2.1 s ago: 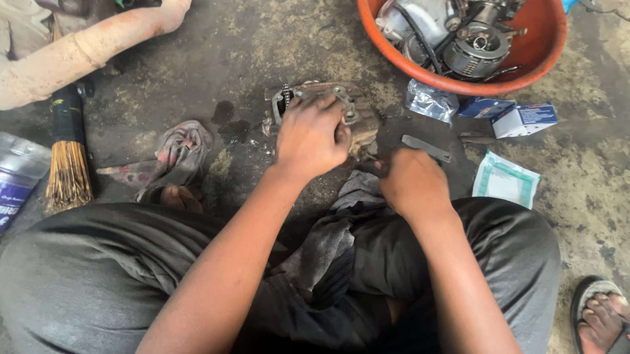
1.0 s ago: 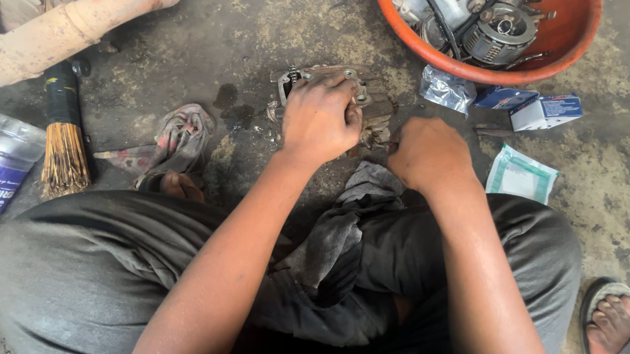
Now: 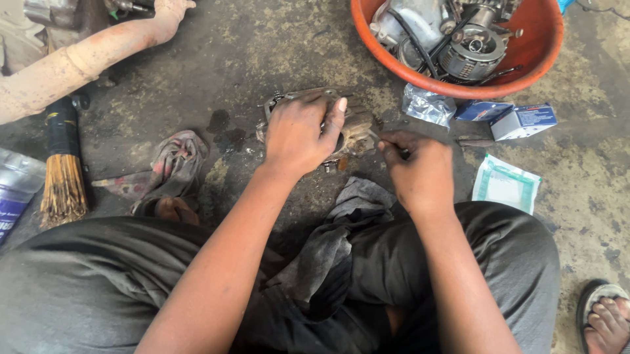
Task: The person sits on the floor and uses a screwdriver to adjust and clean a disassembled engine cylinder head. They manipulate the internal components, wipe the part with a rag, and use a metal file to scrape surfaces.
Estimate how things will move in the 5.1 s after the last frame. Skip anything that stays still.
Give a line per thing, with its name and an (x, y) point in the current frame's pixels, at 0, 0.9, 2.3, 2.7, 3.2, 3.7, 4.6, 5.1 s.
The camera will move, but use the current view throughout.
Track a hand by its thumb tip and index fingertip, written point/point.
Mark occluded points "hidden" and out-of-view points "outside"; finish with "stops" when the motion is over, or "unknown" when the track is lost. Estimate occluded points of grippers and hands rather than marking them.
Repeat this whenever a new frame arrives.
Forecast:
green-handled screwdriver: (388, 145) (373, 146) (374, 155) (378, 154) (398, 115) (376, 152) (371, 150) (389, 142)
right hand: (384, 146)/(383, 133) (367, 147)/(364, 144) (368, 157)/(366, 147) (373, 159)/(370, 149) (406, 129)/(406, 118) (372, 158)/(369, 149) (369, 153)/(365, 145) (389, 147)/(386, 138)

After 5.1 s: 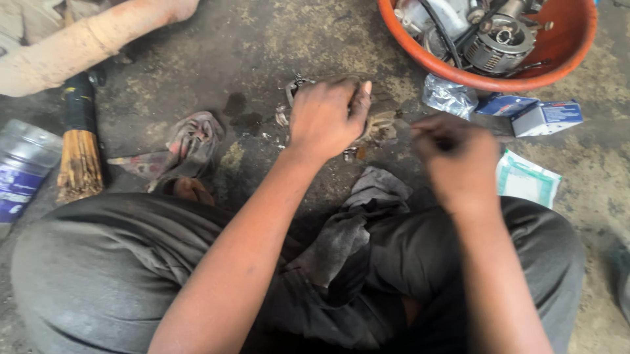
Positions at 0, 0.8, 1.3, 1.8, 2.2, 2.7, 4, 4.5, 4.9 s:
green-handled screwdriver: (417, 132) (402, 143) (397, 147) (388, 138) (386, 138) (390, 142) (405, 141) (394, 146) (394, 153)
left hand: (368, 86)/(352, 100) (367, 86)/(354, 100) (367, 98)/(356, 100) (364, 104)/(352, 102) (364, 102)/(349, 103) (367, 102)/(354, 99) (362, 102)/(351, 100) (362, 112)/(357, 107) (364, 112)/(357, 108)
right hand: (418, 137)/(415, 127) (396, 145)/(396, 134) (393, 144)/(393, 137) (388, 141)/(391, 140) (385, 140)/(391, 140) (393, 142)/(392, 139) (406, 145)/(404, 134) (403, 149)/(393, 142) (407, 160)/(395, 149)

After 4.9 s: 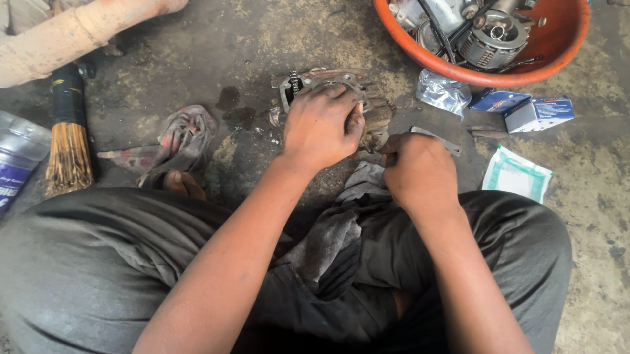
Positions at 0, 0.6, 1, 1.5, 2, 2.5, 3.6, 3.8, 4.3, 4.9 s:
green-handled screwdriver: (386, 155) (393, 148) (392, 147) (391, 148) (388, 150) (388, 150) (389, 149) (388, 151) (393, 147) (398, 145)
right hand: (399, 163)/(387, 151) (402, 156)/(396, 142) (399, 151)/(391, 139) (394, 151)/(392, 144) (395, 154)/(387, 147) (389, 150)/(385, 145) (388, 153)/(386, 148) (388, 158)/(380, 150) (392, 150)/(389, 141) (391, 144)/(388, 137)

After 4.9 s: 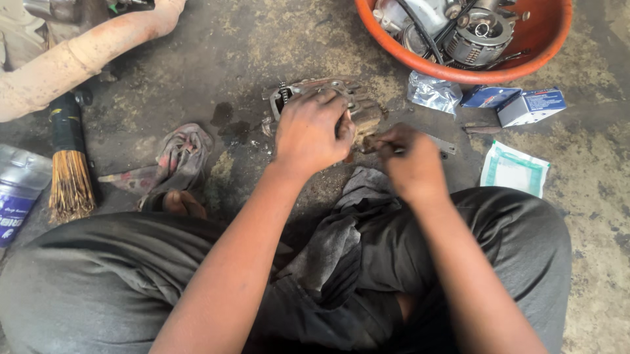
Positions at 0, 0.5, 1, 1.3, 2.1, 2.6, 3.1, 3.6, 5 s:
green-handled screwdriver: (388, 148) (381, 152) (429, 124) (458, 106) (398, 135) (425, 114) (420, 112) (417, 118) (398, 132)
left hand: (344, 122)/(340, 114) (344, 113)/(341, 101) (352, 124)/(343, 106) (348, 123)/(344, 109) (342, 114)/(341, 103) (339, 111)/(340, 95) (338, 113)/(340, 94) (339, 113)/(339, 94) (336, 112)/(336, 100)
right hand: (381, 148)/(378, 141) (381, 157)/(378, 147) (375, 173)/(378, 153) (441, 116)/(447, 105) (405, 146)/(404, 125) (440, 92)/(434, 105) (450, 89)/(445, 97) (426, 97)/(421, 104) (421, 113)/(424, 121)

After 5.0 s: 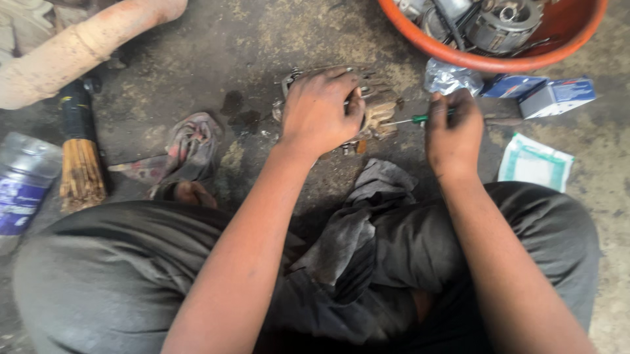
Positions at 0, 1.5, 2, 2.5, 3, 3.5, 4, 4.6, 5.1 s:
green-handled screwdriver: (419, 119) (430, 122) (432, 121) (414, 122) (397, 121) (393, 98) (404, 105) (439, 129) (431, 131)
left hand: (355, 98)/(355, 85) (352, 101)/(351, 91) (353, 99)/(348, 93) (350, 99)/(344, 98) (349, 106)/(348, 96) (352, 96)/(347, 89) (351, 98)/(350, 83) (349, 99)/(349, 89) (348, 99)/(348, 92)
right hand: (445, 98)/(448, 106) (449, 100)/(448, 113) (437, 100)/(437, 112) (430, 100)/(433, 115) (393, 94)/(408, 89) (379, 96)/(392, 92) (413, 88)/(412, 86) (431, 129)/(459, 125) (427, 129)/(426, 123)

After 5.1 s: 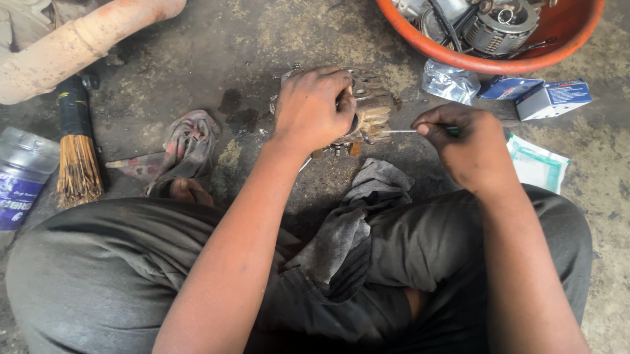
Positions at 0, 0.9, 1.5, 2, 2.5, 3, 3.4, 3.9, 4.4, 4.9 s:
green-handled screwdriver: (425, 131) (403, 143) (398, 143) (398, 134) (400, 138) (397, 144) (402, 132) (397, 137) stops
left hand: (344, 98)/(344, 91) (347, 88)/(344, 78) (348, 95)/(347, 90) (346, 96)/(345, 92) (348, 96)/(348, 85) (351, 93)/(352, 75) (355, 96)/(351, 90) (351, 93)/(348, 88) stops
right hand: (422, 128)/(421, 123) (404, 141)/(398, 137) (398, 145)/(398, 132) (398, 138)/(395, 126) (399, 143)/(392, 132) (395, 149)/(389, 137) (401, 135)/(398, 125) (396, 141)/(391, 129) (393, 139)/(390, 129) (393, 140)/(383, 127)

